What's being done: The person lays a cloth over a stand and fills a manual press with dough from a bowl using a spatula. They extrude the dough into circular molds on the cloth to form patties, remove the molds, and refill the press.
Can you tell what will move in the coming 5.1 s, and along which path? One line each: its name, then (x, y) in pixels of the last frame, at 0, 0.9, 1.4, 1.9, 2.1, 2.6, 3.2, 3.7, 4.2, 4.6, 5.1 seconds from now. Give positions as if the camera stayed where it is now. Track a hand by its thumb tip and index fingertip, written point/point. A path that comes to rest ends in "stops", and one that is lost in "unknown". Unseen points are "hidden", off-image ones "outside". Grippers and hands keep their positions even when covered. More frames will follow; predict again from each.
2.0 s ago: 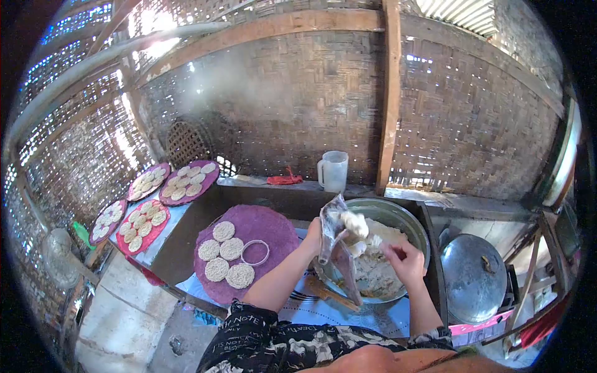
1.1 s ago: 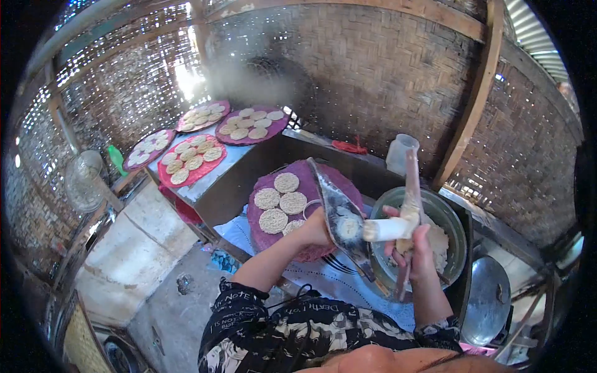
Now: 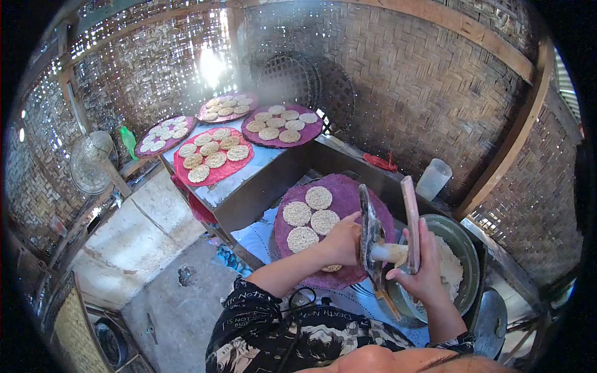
metal press barrel with handles: (370, 240) (363, 216) (364, 220) (354, 222) (352, 218) (358, 222) (360, 223) (306, 216) (253, 238) (249, 241) (246, 244)
wooden press plunger with white piston: (410, 244) (397, 204) (388, 205) (371, 208) (365, 203) (371, 213) (372, 213) (313, 195) (234, 218) (231, 224) (225, 224)
white ring mold: (350, 236) (350, 236) (350, 236) (350, 236) (350, 236) (350, 236) (350, 236) (350, 236) (352, 234) (382, 243) (336, 279)
left hand: (371, 260)/(377, 241) (346, 166)/(361, 129) (330, 152)/(355, 152) (313, 160)/(334, 162) (309, 153)/(329, 156) (321, 165)/(337, 174) (319, 163)/(343, 168) (316, 200)/(318, 195) (252, 215)/(258, 212) (246, 214)/(253, 211) (242, 217)/(254, 216)
right hand: (382, 281)/(422, 221) (423, 224)/(383, 246) (410, 213)/(384, 248) (389, 218)/(378, 242) (382, 214)/(375, 235) (388, 226)/(387, 244) (391, 230)/(388, 239) (369, 225)/(372, 225) (369, 228)/(371, 227) (400, 239)/(402, 239) (400, 231)/(404, 232)

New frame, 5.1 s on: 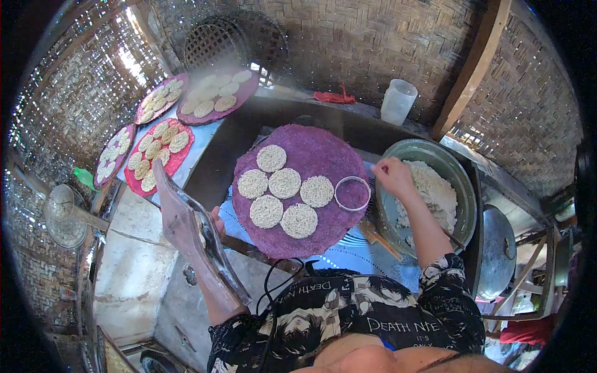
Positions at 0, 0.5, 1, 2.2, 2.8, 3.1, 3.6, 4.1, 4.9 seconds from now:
metal press barrel with handles: (208, 238) (209, 238) (216, 238) (207, 253) (210, 250) (216, 251) (220, 242) (290, 228) (284, 244)
wooden press plunger with white piston: (181, 227) (181, 230) (189, 229) (181, 246) (184, 246) (189, 244) (199, 242) (306, 208) (290, 228)
white ring mold: (352, 194) (352, 194) (352, 194) (352, 194) (352, 194) (315, 241) (306, 243) stops
left hand: (193, 213)/(207, 205) (191, 219)/(207, 214) (206, 220)/(215, 212) (196, 237)/(202, 229) (201, 238)/(205, 230) (205, 238)/(208, 229) (218, 240)/(216, 230) (217, 167)/(247, 151) (203, 188)/(223, 182)
right hand: (371, 170)/(377, 170) (356, 169)/(353, 171) (352, 223)/(347, 220) (343, 149)/(347, 146) (317, 206)/(326, 201) (316, 229)/(326, 224) (306, 234)/(315, 225) (348, 213)/(337, 244) (322, 234)/(333, 253)

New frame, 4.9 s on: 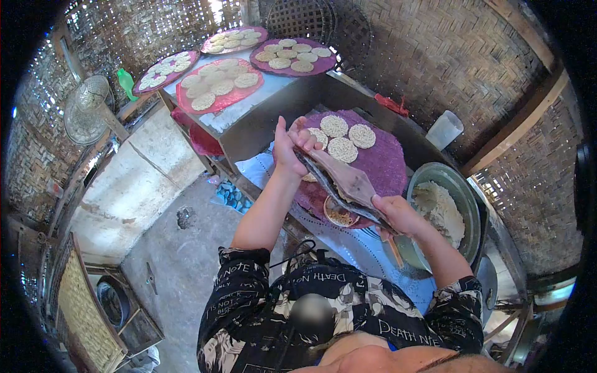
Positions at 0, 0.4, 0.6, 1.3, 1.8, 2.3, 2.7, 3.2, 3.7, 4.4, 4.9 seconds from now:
metal press barrel with handles: (338, 194) (352, 198) (346, 202) (427, 213) (461, 232) (470, 196) (456, 171) (445, 174) (437, 180) (436, 180) (426, 184)
wooden press plunger with white piston: (350, 181) (368, 187) (361, 196) (445, 211) (487, 260) (509, 231) (467, 212) (453, 212) (446, 216) (446, 216) (435, 217)
wooden-handled spatula: (445, 252) (445, 252) (445, 252) (445, 252) (445, 252) (445, 252) (441, 243) (430, 250) (435, 258) (429, 257) (435, 262)
left hand: (281, 117)/(304, 119) (299, 126)/(318, 134) (294, 131)/(311, 143) (423, 201)/(421, 192) (448, 233)/(452, 223) (474, 215)/(483, 207) (461, 185)/(464, 181) (446, 198)/(452, 180) (434, 209)/(449, 183) (435, 209)/(448, 186) (431, 192)/(431, 187)
right hand: (375, 196)/(373, 220) (390, 201)/(394, 222) (385, 210)/(388, 232) (458, 175)/(470, 163) (500, 240)/(514, 221) (522, 254)/(523, 260) (445, 255)/(446, 253) (438, 258)/(439, 259) (448, 266)/(451, 267) (440, 264)/(437, 262) (447, 268)/(446, 267)

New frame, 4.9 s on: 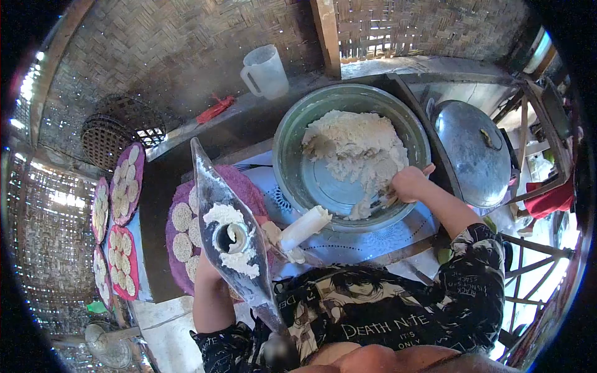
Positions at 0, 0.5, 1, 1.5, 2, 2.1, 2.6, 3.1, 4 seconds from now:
metal press barrel with handles: (231, 239) (237, 225) (296, 198) (306, 186) (313, 184) (317, 185) (310, 175) (288, 180) (284, 184)
wooden press plunger with white piston: (285, 243) (280, 241) (292, 239) (306, 231) (304, 233) (312, 235) (306, 220) (295, 232) (289, 234)
wooden-handled spatula: (386, 199) (374, 196) (394, 184) (405, 211) (412, 185) (413, 182) (407, 183) (399, 146) (392, 182)
left hand: (244, 239)/(249, 220) (254, 229)/(246, 206) (305, 206)/(297, 179) (316, 184)/(308, 163) (317, 187)/(303, 170) (319, 186)/(307, 174) (312, 182)/(294, 162) (299, 170)/(297, 158) (295, 181)/(290, 165)
right hand: (403, 194)/(403, 191) (386, 198)/(384, 192) (419, 187)/(406, 168) (365, 213)/(354, 208) (387, 192)/(388, 184) (372, 196)/(369, 189) (410, 167)/(417, 156) (412, 146)/(419, 128) (404, 162)/(411, 147)

